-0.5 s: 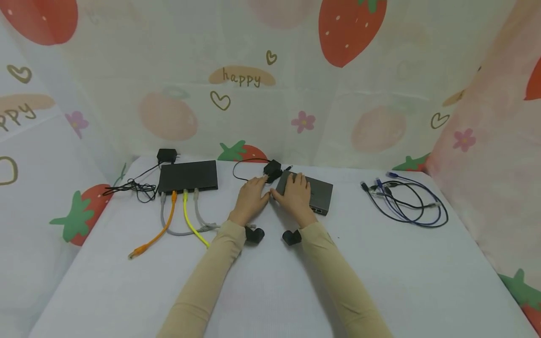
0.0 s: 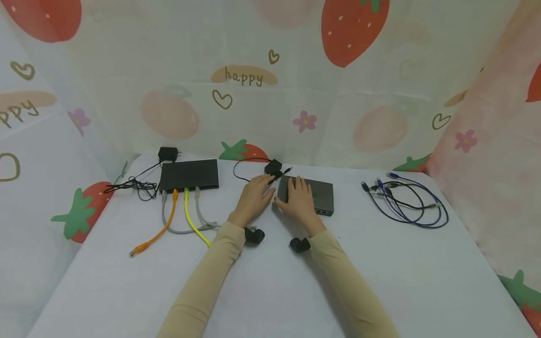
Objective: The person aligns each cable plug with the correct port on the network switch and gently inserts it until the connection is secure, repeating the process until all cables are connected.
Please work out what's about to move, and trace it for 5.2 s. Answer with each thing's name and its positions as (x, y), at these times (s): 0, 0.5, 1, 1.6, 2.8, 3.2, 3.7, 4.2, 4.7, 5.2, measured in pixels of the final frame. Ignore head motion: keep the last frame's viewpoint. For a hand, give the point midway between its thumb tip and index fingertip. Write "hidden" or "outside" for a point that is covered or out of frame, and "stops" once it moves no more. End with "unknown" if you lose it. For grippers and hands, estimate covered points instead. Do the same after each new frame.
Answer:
dark gray network switch: (305, 195) (310, 199) (312, 203) (312, 204) (313, 205) (320, 205) (327, 204) stops
left hand: (271, 182) (279, 188) (282, 197) (282, 199) (290, 212) (300, 216) (310, 220) (318, 228) (312, 217) (298, 178)
right hand: (279, 186) (282, 197) (287, 205) (336, 203) (333, 192) (330, 188) (327, 185) (327, 184) (325, 194) (321, 210)

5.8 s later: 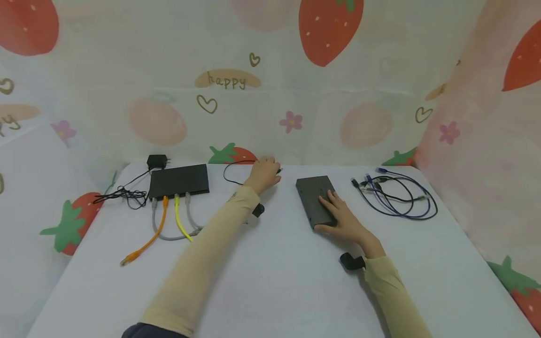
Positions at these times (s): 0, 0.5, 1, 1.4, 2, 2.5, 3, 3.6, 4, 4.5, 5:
black power adapter with cord: (252, 164) (254, 164) (256, 164) (258, 166) (261, 169) stops
left hand: (274, 173) (274, 174) (273, 176) (276, 177) (276, 188) (283, 198) (289, 207) (295, 217) (298, 219) stops

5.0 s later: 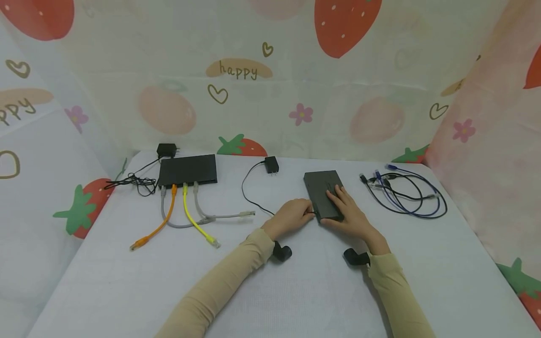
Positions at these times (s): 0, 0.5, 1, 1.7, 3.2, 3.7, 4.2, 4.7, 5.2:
dark gray network switch: (325, 195) (324, 195) (325, 195) (326, 195) (327, 195) (325, 196) (321, 195) (316, 194) (312, 195)
left hand: (307, 212) (308, 212) (308, 212) (309, 212) (306, 206) (307, 205) (301, 203) (294, 200) (287, 194)

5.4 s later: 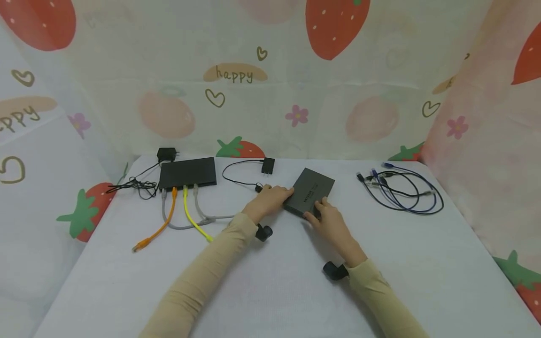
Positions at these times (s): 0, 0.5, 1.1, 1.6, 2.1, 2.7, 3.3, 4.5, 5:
dark gray network switch: (309, 193) (310, 194) (308, 194) (308, 194) (305, 193) (299, 190) (298, 189) (295, 187) (294, 188)
left hand: (286, 195) (290, 198) (304, 220) (305, 219) (300, 218) (287, 212) (282, 202) (275, 194) (272, 192)
right hand: (305, 205) (321, 193) (326, 180) (323, 179) (323, 181) (320, 184) (319, 186) (315, 190) (314, 193)

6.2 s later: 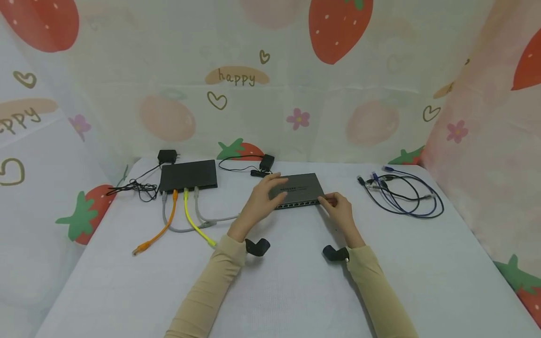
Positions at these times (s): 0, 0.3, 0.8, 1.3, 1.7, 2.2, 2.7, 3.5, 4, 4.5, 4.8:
short black ethernet cable: (404, 197) (404, 197) (404, 197) (404, 197) (404, 197) (404, 197) (404, 197) (408, 200) (416, 198) (421, 209) (423, 212)
left hand: (282, 186) (274, 187) (275, 198) stops
right hand: (315, 196) (315, 196) (316, 197) (316, 195) (317, 193) (319, 190) (350, 184) (364, 185) (369, 179) (368, 173) (365, 171)

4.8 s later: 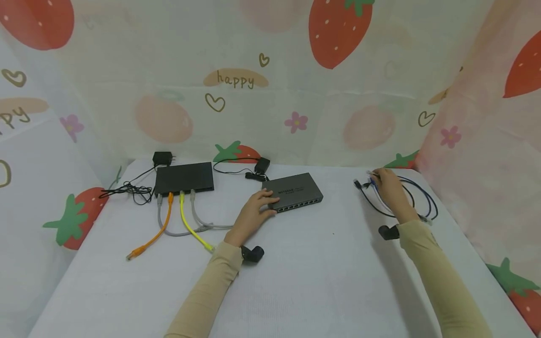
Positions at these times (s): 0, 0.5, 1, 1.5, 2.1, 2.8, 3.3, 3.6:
short black ethernet cable: (419, 216) (381, 214) (351, 215) (337, 222) (324, 235) (318, 242) (322, 247) (320, 247)
right hand: (362, 175) (345, 176) (323, 182) (313, 185) (300, 197) (291, 209) (290, 217) (288, 215)

